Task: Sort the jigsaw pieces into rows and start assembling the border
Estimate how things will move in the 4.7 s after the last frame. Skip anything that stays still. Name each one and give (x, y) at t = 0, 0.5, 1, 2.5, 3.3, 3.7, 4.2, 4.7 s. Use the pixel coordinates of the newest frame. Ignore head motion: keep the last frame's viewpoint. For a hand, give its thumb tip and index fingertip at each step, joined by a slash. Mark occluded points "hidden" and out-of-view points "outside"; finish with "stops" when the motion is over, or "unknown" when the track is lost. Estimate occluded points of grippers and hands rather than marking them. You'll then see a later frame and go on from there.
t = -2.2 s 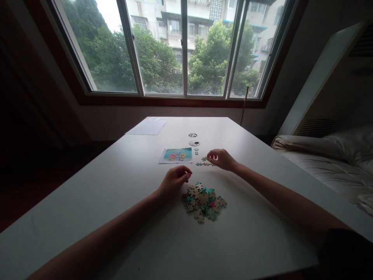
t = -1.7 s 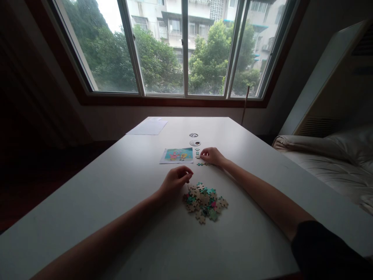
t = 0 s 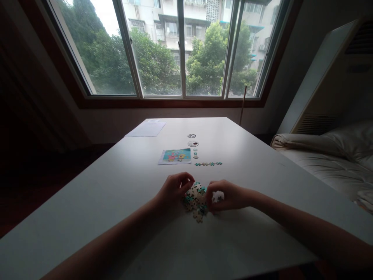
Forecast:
green and yellow jigsaw piece: (209, 209) (203, 192) (198, 180) (208, 163) (201, 157) stops
left hand: (193, 183)/(194, 185) (202, 194)/(201, 197) (196, 181)/(195, 186) (193, 179)/(191, 183) stops
right hand: (211, 211)/(210, 207) (204, 194)/(206, 190) (207, 185)/(206, 181) (213, 163)/(212, 164) (202, 155)/(202, 155) (202, 156)/(201, 156) (203, 170)/(201, 171) (220, 211)/(217, 209)

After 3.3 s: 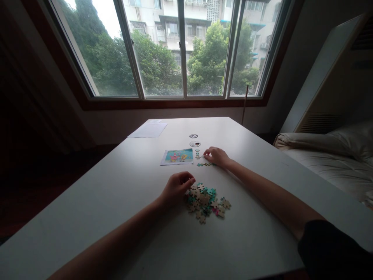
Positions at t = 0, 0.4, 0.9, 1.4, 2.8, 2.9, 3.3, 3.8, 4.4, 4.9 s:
pink jigsaw piece: (216, 210) (216, 210) (216, 210) (216, 210) (219, 209) (217, 203) (213, 191) (211, 190) (213, 174) (201, 170)
left hand: (195, 180)/(194, 183) (195, 180)/(194, 183) (194, 179)/(193, 183) (196, 180)/(195, 184) (204, 188)/(203, 191) (209, 195)/(208, 196) (209, 190)/(208, 193) (209, 188)/(207, 194) (195, 177)/(195, 182) (195, 177)/(195, 182)
right hand: (205, 156)/(204, 155) (205, 156)/(204, 156) (207, 171)/(205, 171) (225, 214)/(221, 211) (222, 213)/(222, 209) (220, 206)/(220, 201) (217, 193)/(216, 189) (217, 192)/(215, 190) (220, 176)/(219, 176) (204, 170)/(205, 169)

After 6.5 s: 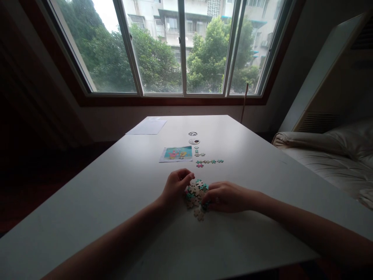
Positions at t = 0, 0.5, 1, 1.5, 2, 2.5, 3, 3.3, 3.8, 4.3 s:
dark green jigsaw piece: hidden hidden (206, 207) (206, 206) (205, 188) (206, 188) (206, 180) (206, 179) (207, 177) (212, 152)
left hand: (194, 175)/(194, 180) (194, 175)/(194, 182) (195, 175)/(194, 181) (195, 175)/(194, 181) (202, 185)/(202, 192) (204, 188)/(205, 194) (202, 180)/(201, 184) (203, 180)/(202, 184) (187, 196)/(190, 191) (183, 197)/(187, 192)
right hand: (211, 209)/(204, 205) (214, 212)/(205, 208) (214, 215)/(203, 208) (215, 217)/(210, 212) (208, 193)/(203, 174) (209, 194)/(203, 176) (211, 183)/(210, 180) (212, 181)/(211, 180) (213, 177)/(211, 177) (214, 153)/(214, 153)

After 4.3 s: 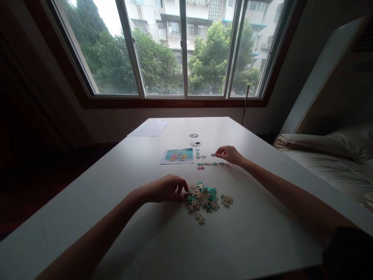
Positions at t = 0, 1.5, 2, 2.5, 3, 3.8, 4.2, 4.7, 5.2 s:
green and red jigsaw piece: (188, 194) (194, 190) (205, 185) (206, 179) (222, 162) (217, 174) (214, 170) (212, 168) (211, 168)
left hand: (185, 199)/(189, 195) (193, 193)/(193, 190) (202, 188)/(201, 185) (202, 186)/(201, 180) (188, 182)/(188, 184) (189, 184)/(190, 187) (189, 184)/(190, 187) (192, 185)/(195, 185) (192, 187)/(196, 186)
right hand: (216, 155)/(216, 156) (215, 186)/(214, 186) (210, 187)/(209, 184) (215, 180)/(212, 179) (228, 164)/(226, 163) (224, 171)/(221, 172) (218, 175)/(211, 171) (217, 172)/(210, 169) (220, 176)/(215, 174)

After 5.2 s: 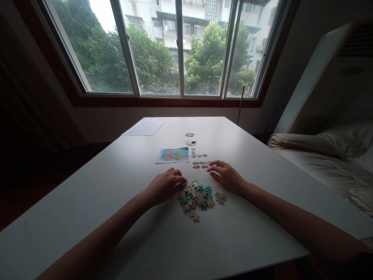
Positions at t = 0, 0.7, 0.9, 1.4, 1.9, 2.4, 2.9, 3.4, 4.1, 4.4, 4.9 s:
teal jigsaw piece: (187, 184) (196, 177) (197, 178) (198, 178) (205, 169) (208, 165) (203, 160) (196, 151) stops
left hand: (184, 185)/(188, 184) (196, 174)/(195, 176) (197, 177)/(196, 180) (198, 180)/(196, 185) (191, 178)/(191, 181) (182, 180)/(184, 183) (179, 181)/(182, 183) (177, 178)/(178, 182) (177, 179)/(179, 182) (179, 188)/(178, 191) (181, 201)/(185, 199)
right hand: (212, 174)/(207, 173) (200, 185)/(201, 182) (201, 183)/(202, 183) (201, 184)/(203, 179) (208, 175)/(209, 170) (212, 171)/(212, 166) (206, 162)/(206, 160) (197, 152)/(199, 151) (196, 152)/(197, 151) (200, 158)/(199, 158) (206, 183)/(204, 184)

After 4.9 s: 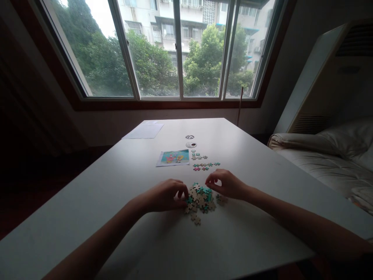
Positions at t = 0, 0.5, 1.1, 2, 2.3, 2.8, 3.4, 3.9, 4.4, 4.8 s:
green and turquoise jigsaw piece: hidden (189, 201) (195, 194) (201, 188) (207, 172) (211, 167) (199, 175) stops
left hand: (184, 203)/(188, 202) (187, 203)/(188, 200) (195, 193)/(193, 193) (199, 189)/(198, 187) (191, 183)/(190, 183) (189, 184)/(189, 185) (185, 181)/(185, 182) (185, 183)/(186, 183) (189, 186)/(196, 184) (191, 188)/(199, 188)
right hand: (208, 186)/(207, 186) (208, 188)/(205, 188) (205, 193)/(204, 193) (206, 190)/(205, 188) (214, 175)/(213, 174) (217, 170)/(216, 170) (203, 175)/(203, 176) (201, 175)/(201, 176) (197, 193)/(197, 187) (206, 188)/(204, 186)

